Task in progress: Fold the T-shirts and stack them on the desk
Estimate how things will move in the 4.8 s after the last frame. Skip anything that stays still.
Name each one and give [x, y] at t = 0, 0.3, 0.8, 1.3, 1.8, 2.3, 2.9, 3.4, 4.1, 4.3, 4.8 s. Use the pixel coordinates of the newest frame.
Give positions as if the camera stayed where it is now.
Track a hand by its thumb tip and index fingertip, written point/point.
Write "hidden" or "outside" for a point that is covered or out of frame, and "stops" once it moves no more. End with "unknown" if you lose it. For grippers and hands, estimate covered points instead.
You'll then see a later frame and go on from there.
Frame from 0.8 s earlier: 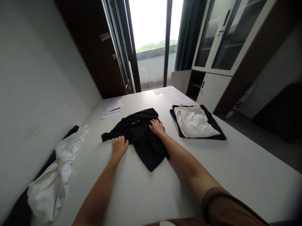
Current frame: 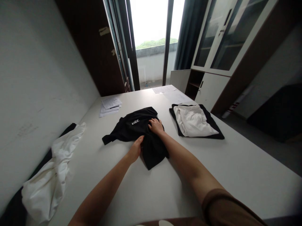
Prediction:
black printed T-shirt: [143, 132] [143, 130] [142, 131] [142, 132] [145, 134] [144, 136] [137, 141] [137, 142] [137, 142] [138, 142] [141, 144]
right hand: [149, 125]/[149, 121] [149, 125]/[149, 121] [149, 125]/[149, 121] [149, 125]/[149, 121] [149, 124]/[149, 122] [150, 124]/[149, 122] [146, 127]/[146, 124] [142, 131]/[145, 124] [149, 131]/[150, 128] [154, 137]/[153, 129] [171, 140]/[168, 132]

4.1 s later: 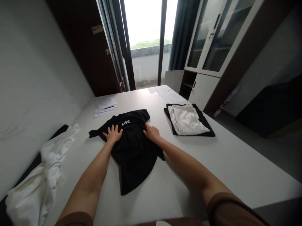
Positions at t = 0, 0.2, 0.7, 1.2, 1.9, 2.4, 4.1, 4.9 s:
black printed T-shirt: [133, 142] [133, 142] [136, 144] [136, 143] [139, 154] [138, 153] stops
left hand: [122, 129]/[117, 126] [122, 129]/[117, 125] [124, 131]/[120, 126] [164, 178]/[162, 169] [147, 157]/[147, 159] [122, 125]/[123, 124] [119, 124]/[118, 121] [120, 125]/[118, 121]
right hand: [144, 131]/[145, 127] [149, 136]/[149, 129] [166, 139]/[163, 131] [162, 130]/[162, 128] [149, 116]/[149, 115] [139, 124]/[141, 122] unknown

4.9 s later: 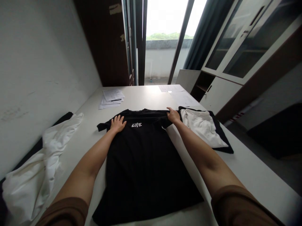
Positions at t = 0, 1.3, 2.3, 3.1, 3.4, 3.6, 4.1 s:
black printed T-shirt: [143, 153] [142, 152] [140, 152] [136, 152] [136, 151] [136, 150] [139, 148]
left hand: [126, 122]/[124, 117] [126, 125]/[125, 120] [107, 119]/[105, 121] [125, 119]/[124, 119] [130, 120]/[129, 117] [130, 119]/[128, 115] [138, 121]/[135, 117]
right hand: [168, 113]/[167, 108] [170, 119]/[169, 116] [149, 124]/[150, 119] [146, 127]/[150, 120] [146, 126]/[150, 118] [146, 124]/[150, 117] [147, 120]/[150, 114]

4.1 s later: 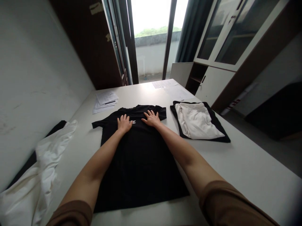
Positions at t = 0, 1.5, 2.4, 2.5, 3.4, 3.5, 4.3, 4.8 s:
black printed T-shirt: [137, 148] [134, 154] [136, 153] [137, 153] [135, 158] [136, 159] [132, 157] [131, 157]
left hand: [133, 122]/[129, 118] [182, 208]/[182, 201] [136, 142]/[136, 135] [136, 142]/[136, 135] [134, 140]/[135, 136] [134, 140]/[136, 137] [169, 172]/[174, 162] [171, 183]/[172, 180]
right hand: [142, 119]/[144, 113] [147, 117]/[147, 114] [164, 110]/[164, 109] [163, 108]/[164, 108] [141, 117]/[140, 118] [140, 118]/[139, 117] [137, 118]/[136, 114] [138, 118]/[136, 114]

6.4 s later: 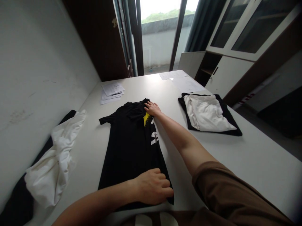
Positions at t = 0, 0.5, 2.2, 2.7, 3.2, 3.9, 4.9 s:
black printed T-shirt: [133, 145] [134, 145] [140, 147] [141, 148] [141, 146] [141, 146] [141, 139]
left hand: [168, 198]/[167, 193] [152, 160]/[157, 151] [136, 109]/[136, 109] [132, 112]/[133, 110] [132, 106]/[131, 105] [129, 109]/[128, 106] [128, 104]/[131, 101]
right hand: [144, 108]/[145, 103] [143, 113]/[143, 108] [150, 104]/[147, 101] [134, 119]/[134, 119] [139, 114]/[139, 111] [135, 117]/[135, 112] [149, 99]/[147, 99]

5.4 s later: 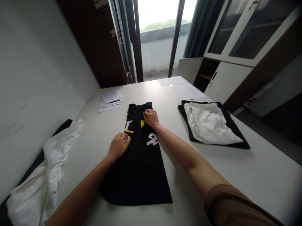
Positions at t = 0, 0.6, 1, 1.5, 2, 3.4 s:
black printed T-shirt: [139, 147] [140, 151] [142, 153] [144, 155] [144, 154] [143, 152]
left hand: [129, 139]/[128, 138] [124, 177]/[123, 179] [134, 171]/[127, 178] [147, 183]/[137, 190] [150, 195]/[147, 195] [120, 169]/[127, 162]
right hand: [144, 115]/[142, 114] [140, 131]/[139, 130] [135, 160]/[131, 145] unknown

